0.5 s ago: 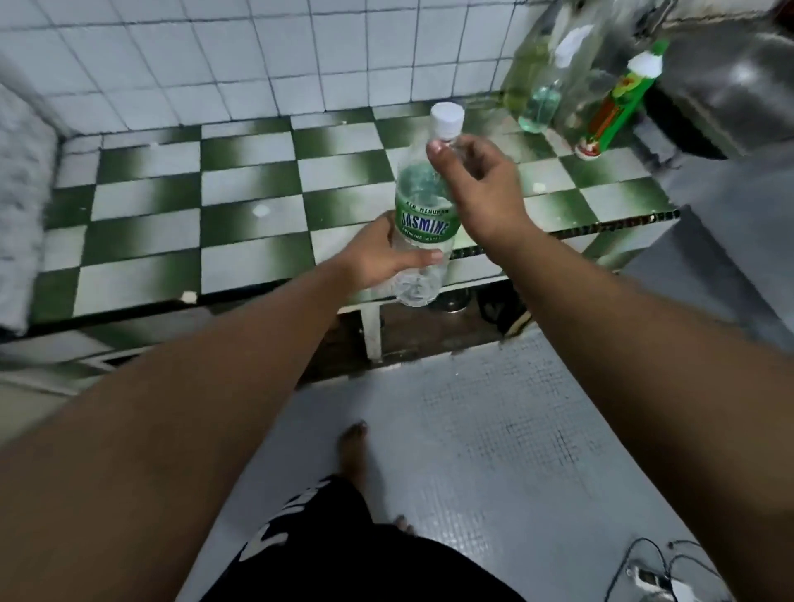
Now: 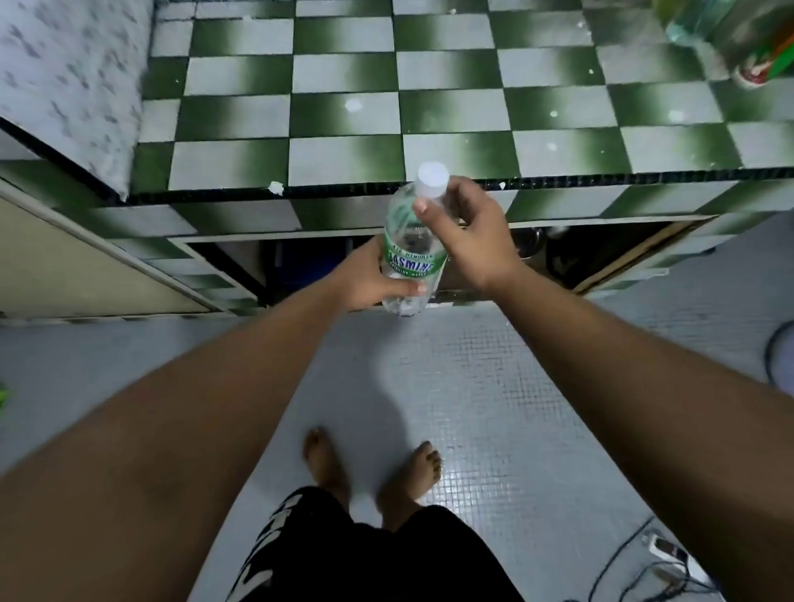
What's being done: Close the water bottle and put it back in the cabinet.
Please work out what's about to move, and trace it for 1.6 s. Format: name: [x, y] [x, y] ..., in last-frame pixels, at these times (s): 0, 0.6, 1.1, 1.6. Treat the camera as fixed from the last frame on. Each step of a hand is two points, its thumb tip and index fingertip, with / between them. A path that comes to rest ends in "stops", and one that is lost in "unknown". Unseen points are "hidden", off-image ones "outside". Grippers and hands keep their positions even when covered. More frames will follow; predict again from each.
clear plastic water bottle with green label and white cap: [416, 243] [376, 284] [383, 256] [380, 257]
left hand: [427, 291]/[421, 247] [384, 306]/[377, 285] [390, 274]/[385, 255] [385, 276]/[381, 260]
right hand: [416, 205]/[424, 194] [372, 269]/[379, 260] [382, 243]/[388, 236] [373, 263]/[399, 237]

